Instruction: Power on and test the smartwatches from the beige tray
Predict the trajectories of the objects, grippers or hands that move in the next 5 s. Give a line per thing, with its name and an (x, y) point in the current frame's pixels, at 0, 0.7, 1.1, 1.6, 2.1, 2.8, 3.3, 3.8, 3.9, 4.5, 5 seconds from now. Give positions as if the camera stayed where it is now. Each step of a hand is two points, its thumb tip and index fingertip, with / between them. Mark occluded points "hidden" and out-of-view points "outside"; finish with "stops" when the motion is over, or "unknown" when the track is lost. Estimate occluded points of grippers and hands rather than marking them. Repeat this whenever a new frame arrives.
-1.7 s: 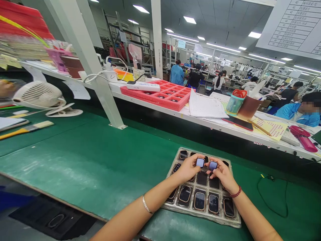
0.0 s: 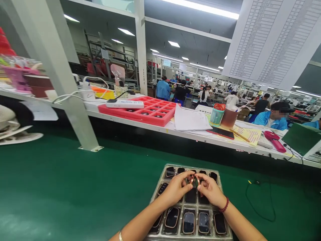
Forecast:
gold-rimmed smartwatch: (192, 180) (191, 177) (188, 180) (190, 193) stops
gold-rimmed smartwatch: (198, 181) (198, 178) (199, 182) (201, 197) stops
gold-rimmed smartwatch: (157, 222) (157, 222) (157, 222) (157, 222) (157, 222) (183, 176) (186, 178) (186, 182) stops
gold-rimmed smartwatch: hidden hidden hidden (216, 195) (203, 195) (197, 179) (195, 180) (198, 182) stops
left hand: (191, 187)/(195, 174) (190, 181)/(194, 173) (189, 185)/(193, 178) (184, 191)/(188, 188) (155, 221)/(160, 219) (186, 177)/(188, 170) (186, 178)/(189, 172) (187, 182)/(190, 177) (187, 180)/(190, 178) (188, 183)/(191, 178) (188, 184)/(191, 179)
right hand: (197, 187)/(194, 176) (199, 182)/(196, 172) (198, 184)/(196, 177) (213, 192)/(211, 192) (200, 194)/(201, 191) (199, 182)/(195, 173) (198, 183)/(194, 173) (198, 181)/(194, 178) (198, 180)/(194, 179) (195, 183)/(193, 179) (195, 184)/(192, 180)

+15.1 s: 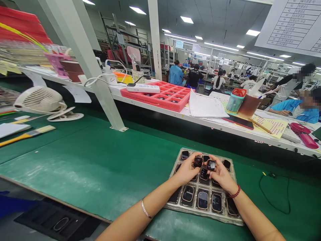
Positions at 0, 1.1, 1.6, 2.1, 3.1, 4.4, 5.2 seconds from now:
gold-rimmed smartwatch: (211, 165) (213, 164) (213, 167) (214, 168) (214, 169) (211, 167) (232, 237)
left hand: (199, 170)/(203, 155) (203, 169)/(202, 155) (201, 169)/(205, 157) (201, 169)/(206, 161) (202, 169)/(206, 163) unknown
right hand: (209, 173)/(209, 157) (211, 170)/(211, 159) (209, 172)/(209, 164) (209, 171)/(209, 164) (210, 169)/(209, 165) (217, 164)/(209, 159) (242, 223)/(213, 205)

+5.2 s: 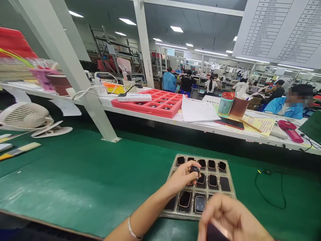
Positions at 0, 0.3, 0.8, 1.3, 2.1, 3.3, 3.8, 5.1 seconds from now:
gold-rimmed smartwatch: (195, 171) (195, 174) (181, 204) (197, 176) (195, 168) (199, 168) (199, 169) (171, 201)
gold-rimmed smartwatch: (217, 232) (213, 178) (249, 210) (224, 187) (207, 170) (205, 170) (205, 170) (226, 182)
left hand: (199, 175)/(200, 167) (198, 180)/(200, 168) (175, 223)/(192, 186) (184, 199)/(193, 178) (196, 174)/(199, 165) (198, 172)/(201, 162) (199, 171)/(201, 163) (177, 187)/(176, 193)
right hand: (224, 218)/(201, 205) (213, 181)/(208, 168) (245, 224)/(226, 182) unknown

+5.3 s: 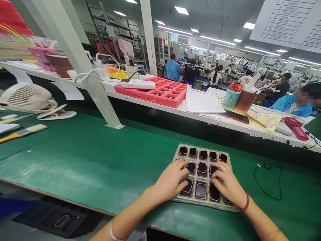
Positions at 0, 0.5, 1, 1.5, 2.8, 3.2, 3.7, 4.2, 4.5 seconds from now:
gold-rimmed smartwatch: (187, 186) (186, 190) (195, 155) (200, 159) (198, 160) (198, 160) (198, 160) (197, 163) (196, 160)
gold-rimmed smartwatch: (201, 191) (210, 167) (211, 158) (210, 161) (210, 164) (210, 164) (210, 164) (210, 166) (208, 163)
left hand: (185, 181)/(187, 178) (185, 194)/(189, 187) (198, 157)/(200, 155) (200, 158)/(202, 151) (200, 163)/(203, 158) (201, 161)/(203, 158) (202, 161)/(203, 159) (201, 161)/(202, 160) (198, 164)/(201, 157)
right hand: (214, 181)/(212, 180) (207, 167)/(209, 165) (214, 160)/(210, 150) (212, 163)/(208, 154) (208, 164)/(206, 160) (207, 164)/(205, 161) (208, 164)/(205, 162) (209, 162)/(206, 162) (207, 165)/(205, 158)

